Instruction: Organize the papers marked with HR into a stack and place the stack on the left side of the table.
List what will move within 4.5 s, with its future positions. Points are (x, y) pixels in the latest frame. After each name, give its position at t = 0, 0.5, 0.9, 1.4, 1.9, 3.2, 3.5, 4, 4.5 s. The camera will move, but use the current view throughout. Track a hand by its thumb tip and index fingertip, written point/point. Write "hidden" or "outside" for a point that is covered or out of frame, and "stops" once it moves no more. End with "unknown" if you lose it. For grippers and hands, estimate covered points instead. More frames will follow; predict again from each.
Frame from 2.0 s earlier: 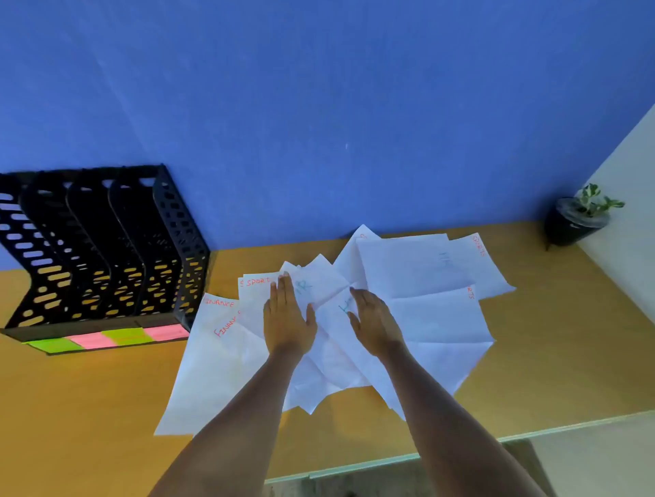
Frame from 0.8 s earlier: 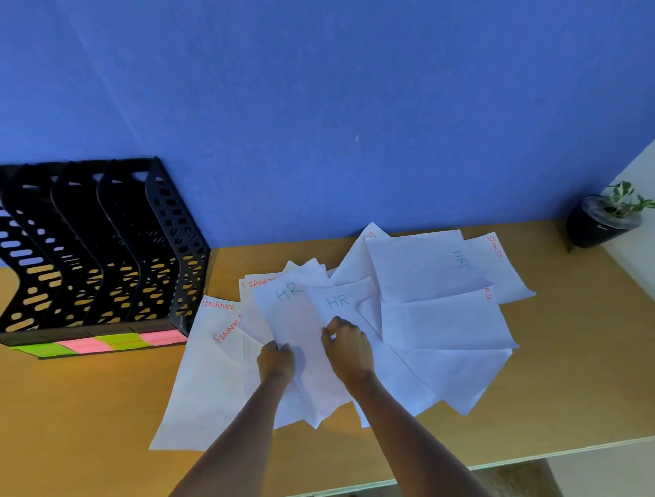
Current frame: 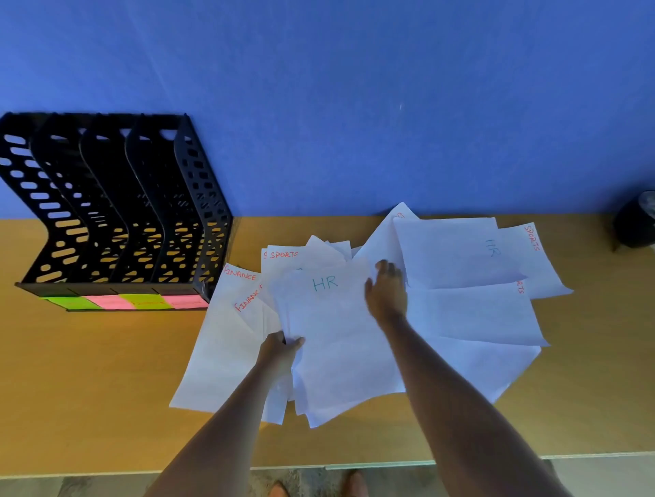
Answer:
white sheet marked HR: (340, 336) (337, 335) (336, 335) (330, 382) hidden hidden hidden hidden hidden
white sheet marked HR: (456, 253) (457, 252) (441, 254) (331, 303) (312, 338) (254, 372) (248, 377) hidden hidden
white sheet marked HR: hidden hidden hidden hidden hidden (360, 280) (315, 297) (270, 365) (261, 341)
left hand: (302, 337)/(296, 346) (296, 337)/(295, 341) (293, 339)/(294, 342) (278, 311)/(299, 329) (280, 342)/(279, 335) (213, 378)/(213, 365) (221, 360)/(218, 359) (230, 362)/(221, 359) (215, 345)/(216, 336)
right hand: (372, 279)/(379, 268) (410, 259)/(421, 258) (407, 258)/(406, 260) (375, 353)/(355, 349) (360, 377)/(359, 367) (384, 330)/(372, 332) (338, 355)/(334, 354) (283, 412)/(291, 412) (291, 340)/(312, 333)

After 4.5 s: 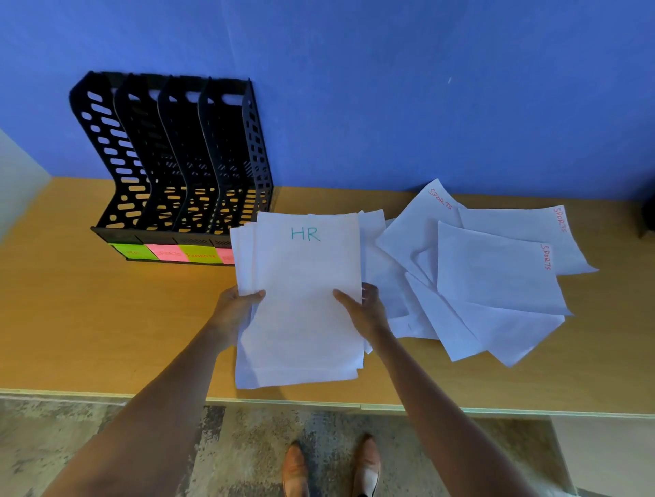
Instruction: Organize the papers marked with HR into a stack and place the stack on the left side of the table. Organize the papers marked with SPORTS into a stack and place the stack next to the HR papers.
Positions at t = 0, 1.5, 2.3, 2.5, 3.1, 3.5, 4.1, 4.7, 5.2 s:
white sheet marked HR: (307, 292) (328, 264) (206, 330) (163, 349) (141, 331) (130, 332) (122, 332) stops
white sheets marked SPORTS: (323, 223) (323, 223) (323, 223) (323, 223) (323, 223) (323, 223) (354, 261) (338, 295) (336, 317)
left hand: (267, 292)/(266, 286) (318, 272)/(302, 251) (187, 325)/(180, 321) (146, 344)/(138, 347) (109, 323)/(91, 318) (134, 305)/(105, 285) (272, 288)/(274, 282) (295, 289)/(299, 299) (302, 306)/(297, 303)
right hand: (336, 292)/(352, 289) (344, 273)/(360, 262) (279, 309)/(279, 301) (290, 301)/(287, 297) (304, 312)/(317, 290) (311, 327)/(324, 297) (368, 284)/(363, 271) (303, 338)/(318, 337) (302, 342)/(309, 350)

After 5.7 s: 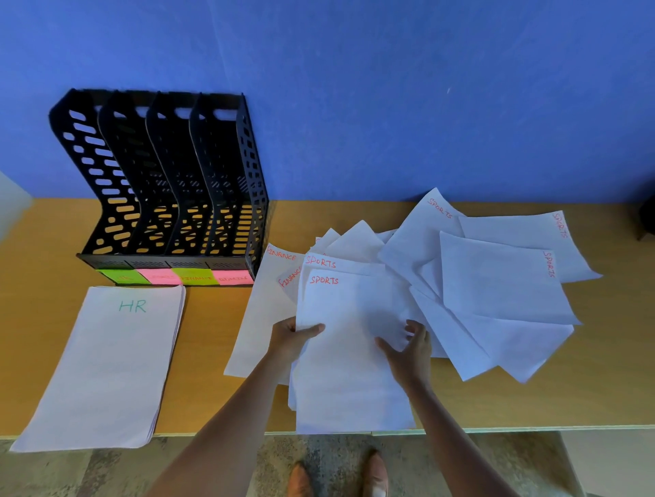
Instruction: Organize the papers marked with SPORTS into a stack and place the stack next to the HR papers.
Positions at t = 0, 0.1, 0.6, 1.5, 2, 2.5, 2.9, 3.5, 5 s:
white sheets marked SPORTS: (353, 348) (355, 347) (363, 295) (370, 291) (372, 320) (372, 339) (365, 378) (372, 378) hidden
white sheet marked SPORTS: (504, 280) (504, 280) (504, 280) (504, 280) (504, 279) (416, 268) (377, 307) (372, 307) hidden
white sheet marked SPORTS: (527, 238) (527, 238) (527, 238) (527, 238) (527, 238) (527, 238) (527, 238) (527, 238) (383, 312)
left hand: (324, 330)/(319, 322) (325, 322)/(323, 320) (348, 292)/(339, 279) (355, 294)/(345, 279) (350, 321)/(344, 312) (330, 287)/(331, 300) (352, 315)/(342, 314) (344, 321)/(344, 317) (344, 322)/(340, 319)
right hand: (376, 342)/(404, 325) (377, 338)/(404, 324) (386, 299)/(392, 308) (443, 301)/(457, 278) (448, 296)/(462, 289) (420, 325)/(405, 312) (409, 359)/(399, 349) (470, 283)/(479, 273) (407, 341)/(411, 336)

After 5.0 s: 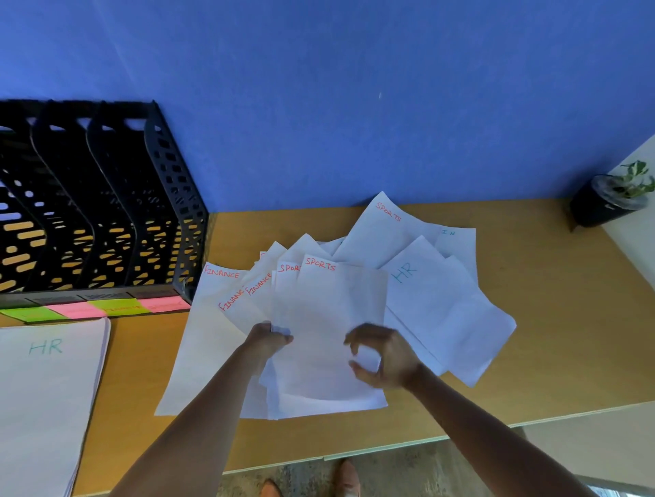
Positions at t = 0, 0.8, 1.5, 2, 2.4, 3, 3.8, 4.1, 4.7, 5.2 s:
white sheet marked SPORTS: (333, 326) (324, 304) (326, 316) hidden hidden hidden hidden hidden hidden hidden
white sheet marked SPORTS: (379, 238) (379, 228) (395, 173) (321, 291) (320, 327) (316, 331) (338, 312) (353, 262) (357, 292) (354, 311)
left hand: (292, 341)/(289, 337) (291, 339)/(285, 335) (291, 338)/(288, 334) (290, 339)/(287, 338) (266, 309)/(279, 327) (296, 323)/(291, 324) (318, 304)/(309, 292) (329, 273)/(319, 259) (337, 294)/(314, 271) (334, 320)/(322, 297)
right hand: (352, 359)/(356, 354) (355, 241)/(342, 241) (395, 169)/(378, 170) (298, 292)/(293, 302) (287, 334)/(279, 323) (348, 320)/(374, 304) (366, 304)/(378, 299) (368, 283)/(370, 289) (366, 299)/(379, 285) (358, 323)/(370, 313)

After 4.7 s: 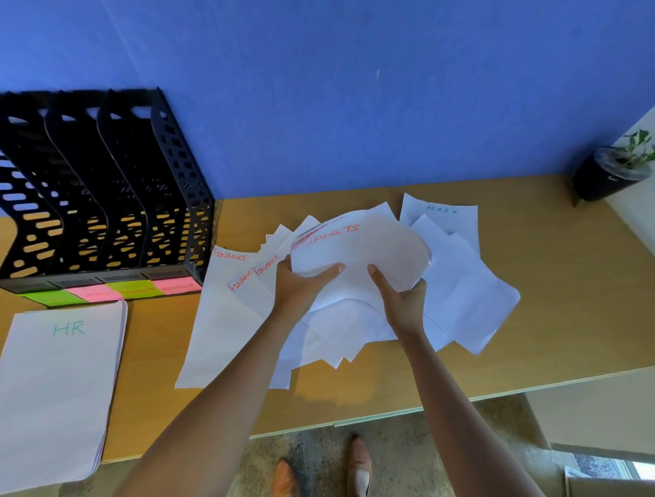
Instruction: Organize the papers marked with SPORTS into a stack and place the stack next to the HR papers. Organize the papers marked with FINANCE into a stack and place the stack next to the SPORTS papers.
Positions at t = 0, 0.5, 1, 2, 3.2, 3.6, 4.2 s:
white sheet marked SPORTS: (358, 256) (356, 277) (340, 273) (112, 388) (154, 388) (151, 392) (117, 387)
white sheet marked FINANCE: (274, 266) (274, 266) (274, 266) (274, 266) (274, 266) (274, 266) (350, 284)
left hand: (341, 267)/(318, 246) (339, 292)/(326, 270) (329, 298)/(314, 284) (142, 386)/(150, 364) (147, 380)/(130, 374) (155, 374)/(130, 345) (251, 322)/(244, 308)
right hand: (369, 271)/(381, 256) (362, 295)/(373, 285) (352, 297)/(359, 287) (225, 345)/(223, 323) (248, 348)/(247, 322) (276, 335)/(270, 302) (345, 308)/(345, 299)

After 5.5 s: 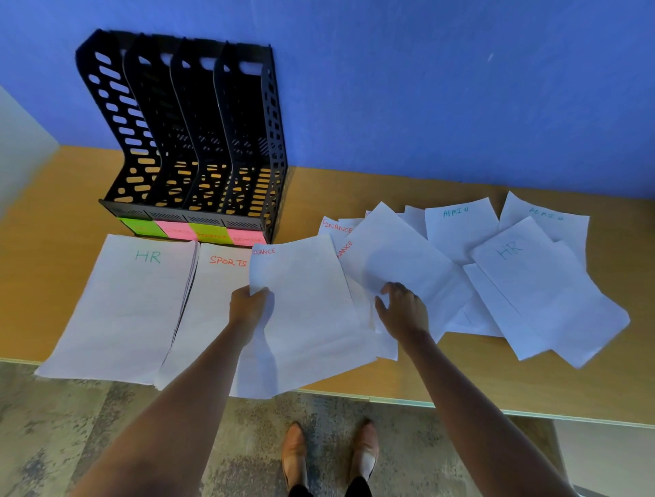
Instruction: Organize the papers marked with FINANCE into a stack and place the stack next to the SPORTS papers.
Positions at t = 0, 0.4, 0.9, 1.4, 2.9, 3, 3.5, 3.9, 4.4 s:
white sheet marked FINANCE: (309, 313) (301, 314) (243, 310) hidden hidden hidden hidden hidden hidden
white sheet marked FINANCE: (404, 272) (400, 269) (317, 304) (300, 310) hidden hidden hidden hidden hidden
white sheet marked FINANCE: hidden hidden (402, 272) (402, 272) (305, 310) (305, 309) (306, 306) (307, 308) hidden
white sheet marked FINANCE: (353, 287) (353, 287) (353, 287) (353, 287) (367, 287) (368, 287) (369, 254) (424, 210) (308, 304)
left hand: (264, 291)/(265, 293) (265, 294)/(261, 290) (262, 272)/(264, 274) (274, 290)/(268, 284) (275, 300)/(266, 287) (275, 299)/(266, 286) (274, 299)/(265, 287) (276, 299)/(268, 286) (265, 274)/(260, 277)
right hand: (379, 297)/(385, 295) (374, 274)/(377, 280) (271, 308)/(277, 311) (350, 294)/(362, 278) (369, 312)/(407, 311) (369, 313)/(409, 314) (414, 266)/(412, 271) (465, 257)/(461, 262) (359, 314)/(365, 302)

